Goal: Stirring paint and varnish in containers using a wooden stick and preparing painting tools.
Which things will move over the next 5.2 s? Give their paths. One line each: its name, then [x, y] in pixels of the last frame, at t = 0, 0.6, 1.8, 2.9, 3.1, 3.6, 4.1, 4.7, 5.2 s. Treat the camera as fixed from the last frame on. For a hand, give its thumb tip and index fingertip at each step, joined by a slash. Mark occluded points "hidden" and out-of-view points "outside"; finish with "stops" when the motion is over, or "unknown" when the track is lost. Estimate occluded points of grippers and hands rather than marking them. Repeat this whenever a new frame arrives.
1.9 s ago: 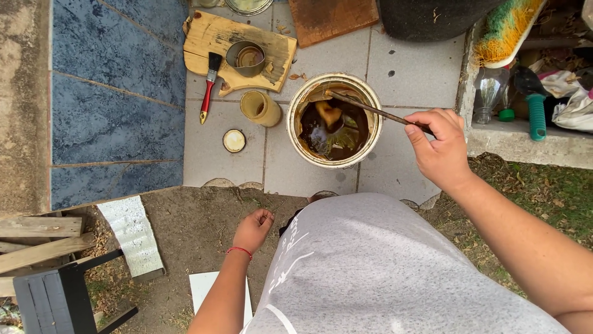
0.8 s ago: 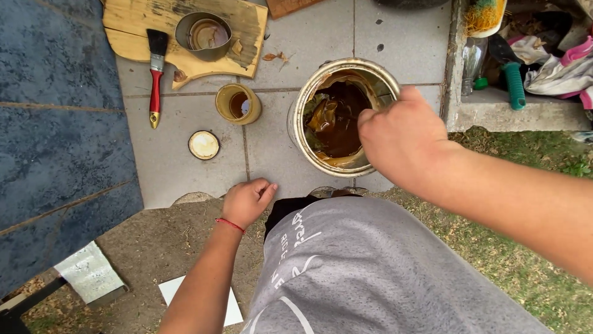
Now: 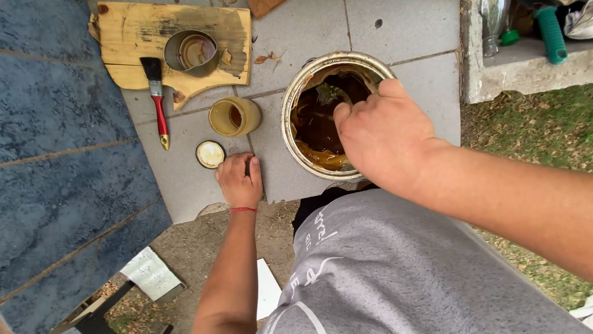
thin wooden stirring stick: [345, 98] [345, 138] hidden [352, 132] [349, 131] [343, 130] [337, 130] [348, 143] [341, 136]
right hand: [359, 128]/[361, 127] [389, 153]/[393, 159] [424, 140]/[418, 143] [413, 123]/[390, 125] [417, 116]/[410, 120] [339, 116]/[344, 120] [393, 127]/[379, 127] [423, 145]/[403, 149] [383, 156]/[377, 146]

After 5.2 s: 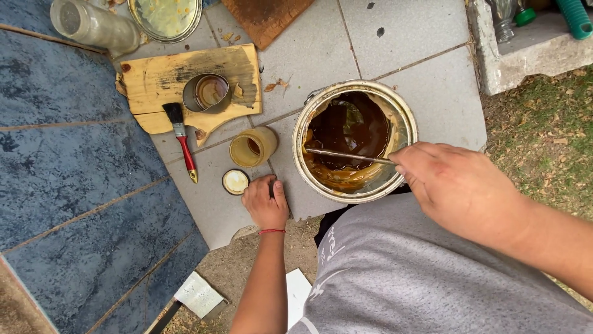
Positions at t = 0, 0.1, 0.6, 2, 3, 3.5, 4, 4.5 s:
thin wooden stirring stick: [359, 158] [363, 159] [380, 160] [404, 127] [394, 125] [384, 127] [381, 137] [384, 134]
left hand: [277, 183]/[273, 179] [277, 182]/[273, 179] [277, 183]/[274, 179] [317, 262]/[322, 260] [316, 248]/[324, 245] [308, 245]/[318, 243] stops
right hand: [404, 173]/[397, 163] [405, 172]/[399, 159] [422, 178]/[424, 157] [451, 140]/[451, 123] [442, 134]/[440, 116] [434, 133]/[429, 118] [426, 139]/[418, 122] [430, 139]/[431, 123]

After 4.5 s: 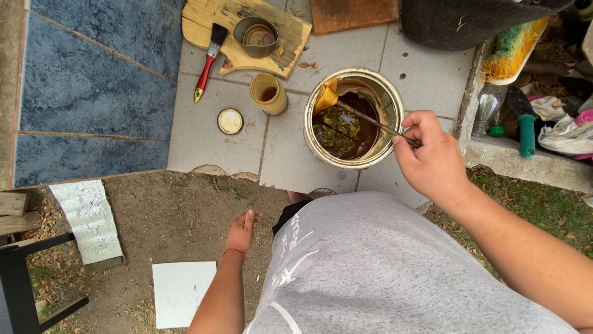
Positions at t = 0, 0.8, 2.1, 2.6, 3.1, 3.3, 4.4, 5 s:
thin wooden stirring stick: [372, 122] [413, 119] [404, 141] [393, 144] [388, 134] [394, 142] stops
right hand: [401, 140]/[408, 127] [440, 141]/[455, 125] [440, 163]/[445, 146] [418, 169]/[426, 157] [414, 160]/[421, 146] [416, 159]/[420, 144] [411, 162]/[419, 145] [415, 166]/[421, 146]

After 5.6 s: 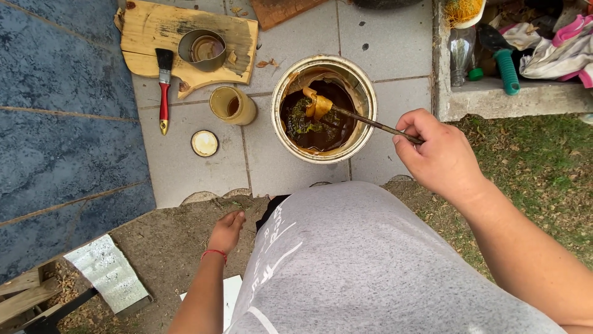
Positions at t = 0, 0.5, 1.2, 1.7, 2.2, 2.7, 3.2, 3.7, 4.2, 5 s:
left hand: [242, 214]/[244, 213] [235, 226]/[235, 225] [233, 229]/[234, 227] [238, 223]/[239, 220] [238, 224]/[240, 222] [239, 223]/[241, 221] [241, 216]/[242, 214] [235, 222]/[238, 222] [241, 195]/[246, 194] [260, 107]/[277, 96]

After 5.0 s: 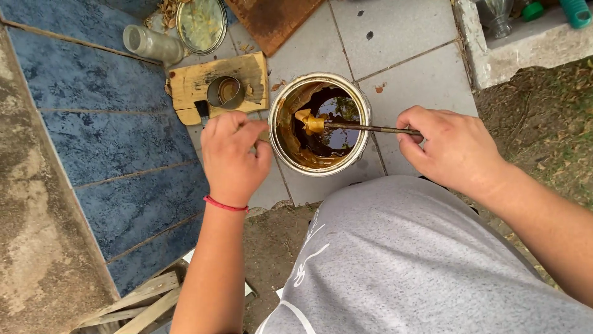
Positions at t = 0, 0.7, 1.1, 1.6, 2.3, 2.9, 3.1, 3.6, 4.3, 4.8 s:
thin wooden stirring stick: [371, 128] [380, 128] [388, 128] [384, 128] [388, 126] [386, 127] [386, 128] [378, 133] [370, 130] [370, 130]
left hand: [254, 141]/[266, 127] [207, 160]/[206, 152] [221, 158]/[220, 152] [255, 194]/[256, 195] [224, 202]/[258, 182] [224, 205]/[241, 220] [231, 201]/[247, 219] [269, 181]/[266, 194] [280, 134]/[267, 106] [278, 135]/[270, 94]
right hand: [403, 137]/[403, 127] [413, 140]/[414, 126] [418, 142]/[421, 129] [413, 142]/[415, 131] [417, 141]/[420, 130] [414, 141]/[419, 132] [414, 140]/[418, 131] [410, 144]/[412, 133] [404, 142]/[404, 132] [404, 140]/[404, 131]

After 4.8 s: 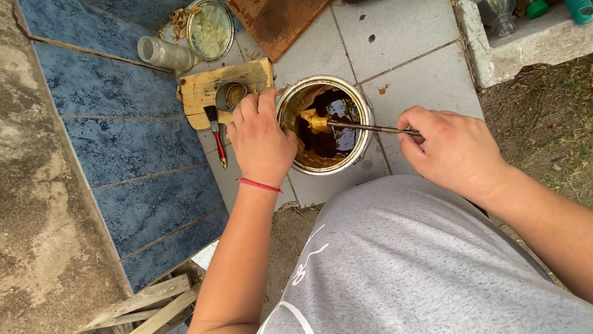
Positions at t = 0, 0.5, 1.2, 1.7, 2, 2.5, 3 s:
left hand: [282, 134]/[273, 95] [281, 132]/[273, 94] [276, 125]/[272, 119] [270, 118]/[269, 116] [282, 129]/[281, 126] [295, 136]/[292, 133] [245, 164]/[243, 164]

